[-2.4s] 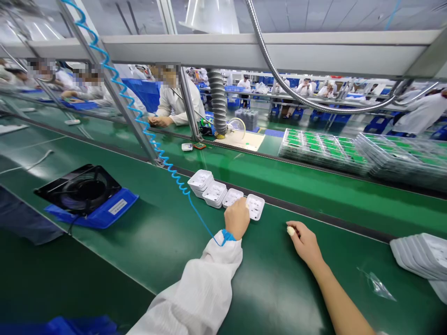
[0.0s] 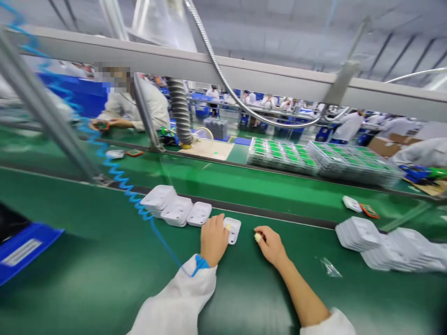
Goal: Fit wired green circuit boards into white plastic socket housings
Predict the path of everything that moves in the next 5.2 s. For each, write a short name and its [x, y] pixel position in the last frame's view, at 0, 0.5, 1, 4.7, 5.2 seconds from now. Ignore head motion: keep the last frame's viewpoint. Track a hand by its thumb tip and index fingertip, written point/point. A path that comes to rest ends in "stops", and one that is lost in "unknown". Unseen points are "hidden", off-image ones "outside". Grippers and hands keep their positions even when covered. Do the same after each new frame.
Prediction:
left hand: [225, 227]/[225, 216] [261, 257]/[268, 245] [261, 249]/[262, 238] unknown

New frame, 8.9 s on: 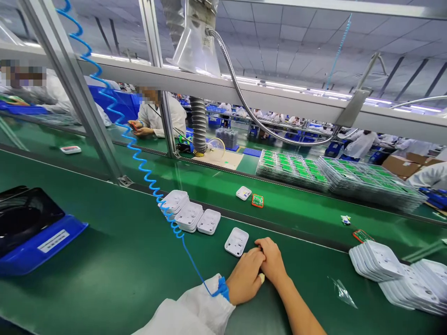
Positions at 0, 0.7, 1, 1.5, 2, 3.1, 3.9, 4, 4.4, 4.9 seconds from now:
wired green circuit board in orange frame: [362, 237] [362, 237] [362, 237] hidden hidden [266, 290] [271, 292] [272, 296] [276, 293] [273, 286]
left hand: [260, 278]/[268, 265] [259, 278]/[268, 266] [260, 279]/[269, 264] [261, 278]/[269, 267] [262, 271]/[268, 262] [252, 274]/[258, 269] [257, 266]/[260, 266] [260, 268]/[260, 269] [271, 272]/[268, 269] [269, 268]/[270, 275]
right hand: [262, 252]/[255, 245] [262, 252]/[255, 246] [264, 256]/[256, 247] [325, 226]/[327, 222] unknown

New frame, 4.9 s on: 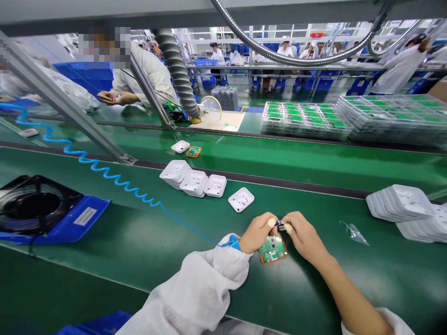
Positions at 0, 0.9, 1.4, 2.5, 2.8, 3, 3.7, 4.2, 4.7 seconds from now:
white plastic socket housing: [241, 199] [241, 199] [245, 200] [264, 224] [261, 224] [260, 224] [261, 223] [259, 223] [255, 219]
wired green circuit board in orange frame: [272, 248] [269, 253] [264, 252] [272, 247] [266, 246] [284, 227] [287, 228] [284, 230] hidden
left hand: [277, 220]/[278, 226] [272, 221]/[274, 224] [235, 198]/[238, 197] [263, 217]/[268, 212] [259, 214]/[263, 211] [260, 210]/[264, 211] [261, 211]/[266, 209] [261, 213]/[265, 209] [255, 208]/[260, 202]
right hand: [288, 225]/[282, 226] [282, 224]/[276, 222] [271, 219]/[276, 221] [275, 218]/[273, 211] [272, 221]/[270, 217] [268, 225]/[265, 225] [270, 221]/[268, 223] [268, 222]/[266, 226] [270, 222]/[268, 221]

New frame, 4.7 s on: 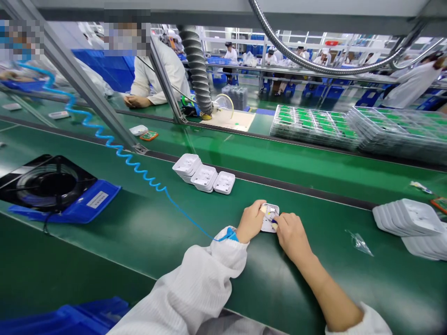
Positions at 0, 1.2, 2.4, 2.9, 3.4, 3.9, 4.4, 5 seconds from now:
white plastic socket housing: [270, 218] [271, 218] [279, 146] stops
wired green circuit board in orange frame: [440, 204] [440, 204] [440, 204] [440, 204] [440, 204] [353, 181] [327, 177] [266, 240]
left hand: [263, 207]/[268, 203] [263, 209]/[269, 201] [249, 198]/[252, 192] [268, 220]/[275, 214] [268, 219]/[275, 213] [269, 218]/[275, 216] [269, 216]/[275, 215] [267, 215]/[272, 214]
right hand: [276, 223]/[274, 222] [274, 223]/[273, 225] [292, 174]/[293, 172] [275, 210]/[266, 203] [276, 207]/[269, 203] [348, 185]/[357, 183] [326, 177]/[338, 179] [289, 208]/[288, 211]

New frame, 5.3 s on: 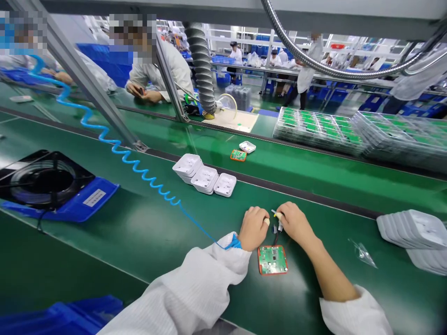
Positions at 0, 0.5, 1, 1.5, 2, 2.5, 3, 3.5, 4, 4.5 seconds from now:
wired green circuit board in orange frame: [272, 260] [270, 256] [274, 258] [268, 245] [268, 246] [264, 249] [273, 247] [277, 258] [284, 260] [280, 260]
white plastic socket housing: [225, 184] [225, 184] [225, 184] [225, 184] [225, 184] [226, 182] [264, 209] [270, 224] [270, 229] [270, 228]
left hand: [265, 220]/[268, 221] [264, 215]/[265, 217] [271, 230]/[273, 229] [270, 222]/[272, 223] [268, 223]/[270, 225] [237, 193]/[235, 189] [261, 215]/[262, 214] [260, 218]/[266, 211] [269, 223]/[271, 215] [265, 220]/[268, 217]
right hand: [281, 213]/[277, 216] [269, 208]/[263, 207] [276, 211]/[272, 210] [281, 221]/[277, 223] [277, 223]/[273, 226] [277, 218]/[283, 220] [282, 217]/[281, 215] [279, 223]/[275, 219] [282, 225]/[273, 222] [278, 221]/[276, 218]

